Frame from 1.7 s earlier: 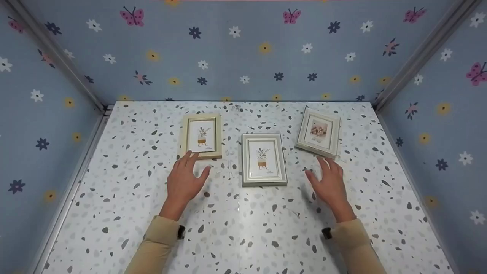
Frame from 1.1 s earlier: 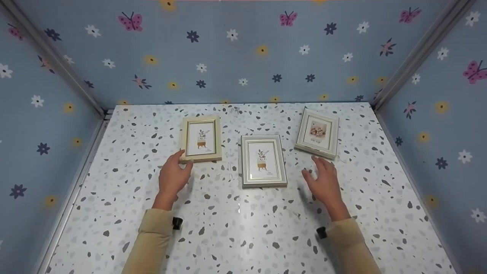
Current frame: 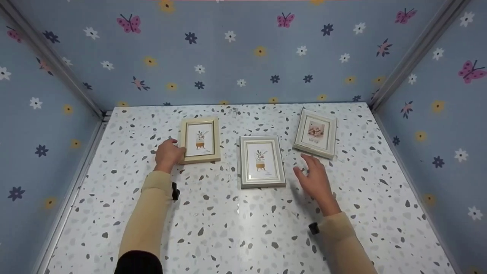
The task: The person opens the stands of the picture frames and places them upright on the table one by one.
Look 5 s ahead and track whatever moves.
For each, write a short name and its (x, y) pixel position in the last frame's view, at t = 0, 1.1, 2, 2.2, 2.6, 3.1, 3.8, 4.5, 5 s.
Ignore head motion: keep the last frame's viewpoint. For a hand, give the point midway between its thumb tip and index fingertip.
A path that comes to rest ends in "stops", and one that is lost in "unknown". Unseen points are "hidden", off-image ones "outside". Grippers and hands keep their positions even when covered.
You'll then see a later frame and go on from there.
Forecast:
beige wooden picture frame: (200, 140) (201, 141) (201, 144) (201, 145) (199, 145) (200, 141) (202, 143) (207, 146) (212, 148)
left hand: (174, 142) (176, 140) (178, 142) (177, 144) (177, 142) (177, 136) (178, 137) (182, 139) (188, 140)
right hand: (293, 157) (294, 159) (283, 156) (283, 157) (283, 158) (282, 159) (279, 159) (277, 161) (274, 161)

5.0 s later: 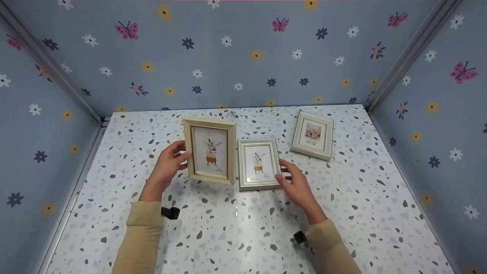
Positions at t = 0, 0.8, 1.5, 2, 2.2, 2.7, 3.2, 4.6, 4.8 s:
beige wooden picture frame: (210, 151) (219, 160) (223, 169) (226, 178) (227, 180) stops
left hand: (186, 143) (198, 148) (208, 154) (216, 161) (218, 162) stops
right hand: (272, 163) (259, 167) (248, 173) (239, 181) (235, 183) (229, 187) (227, 186) (228, 181) (229, 180)

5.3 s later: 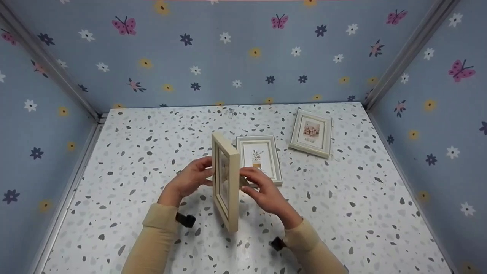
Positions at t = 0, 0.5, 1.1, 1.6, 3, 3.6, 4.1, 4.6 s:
beige wooden picture frame: (225, 181) (227, 183) (226, 183) (228, 183) (227, 176) (225, 171) (225, 171) (222, 166)
left hand: (215, 164) (215, 164) (214, 165) (214, 165) (207, 163) (202, 163) (201, 166) (196, 163)
right hand: (233, 177) (234, 177) (231, 177) (232, 176) (244, 169) (250, 165) (246, 167) (241, 160)

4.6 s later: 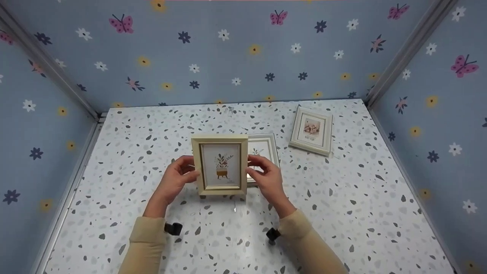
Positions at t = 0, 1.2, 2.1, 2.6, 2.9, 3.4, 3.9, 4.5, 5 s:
beige wooden picture frame: (221, 165) (207, 159) (205, 160) stops
left hand: (195, 162) (182, 159) (181, 161) (181, 160) (181, 159) (179, 160) (174, 165) (186, 175) (200, 172)
right hand: (241, 159) (225, 149) (222, 150) (222, 152) (222, 153) (224, 155) (233, 153) (247, 154) (258, 155)

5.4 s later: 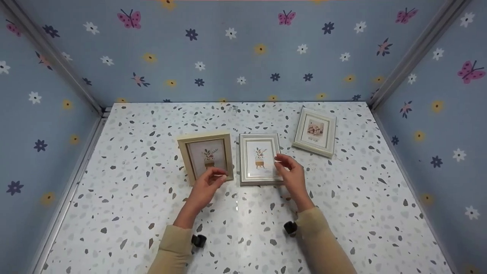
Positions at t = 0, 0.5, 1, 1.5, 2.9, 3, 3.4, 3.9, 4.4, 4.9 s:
left hand: (221, 171) (238, 172) (244, 172) (244, 173) (238, 171) (239, 171) (241, 175) (241, 173) (238, 168) (239, 162)
right hand: (270, 156) (275, 157) (277, 160) (277, 161) (280, 163) (280, 164) (280, 167) (282, 170) stops

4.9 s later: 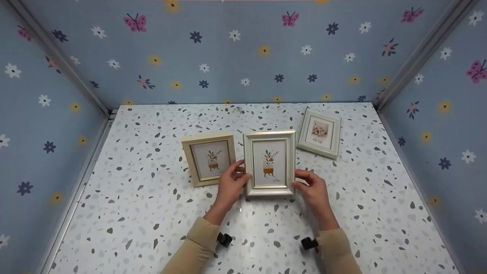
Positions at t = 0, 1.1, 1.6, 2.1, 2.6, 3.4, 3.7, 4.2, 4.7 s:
silver-white picture frame with plant print: (269, 164) (267, 165) (264, 166) (264, 170) (263, 178) (260, 181) (261, 182) (259, 182) (264, 182)
right hand: (287, 174) (285, 176) (284, 179) (286, 174) (275, 174) (261, 181) (260, 182) (268, 180) (273, 179)

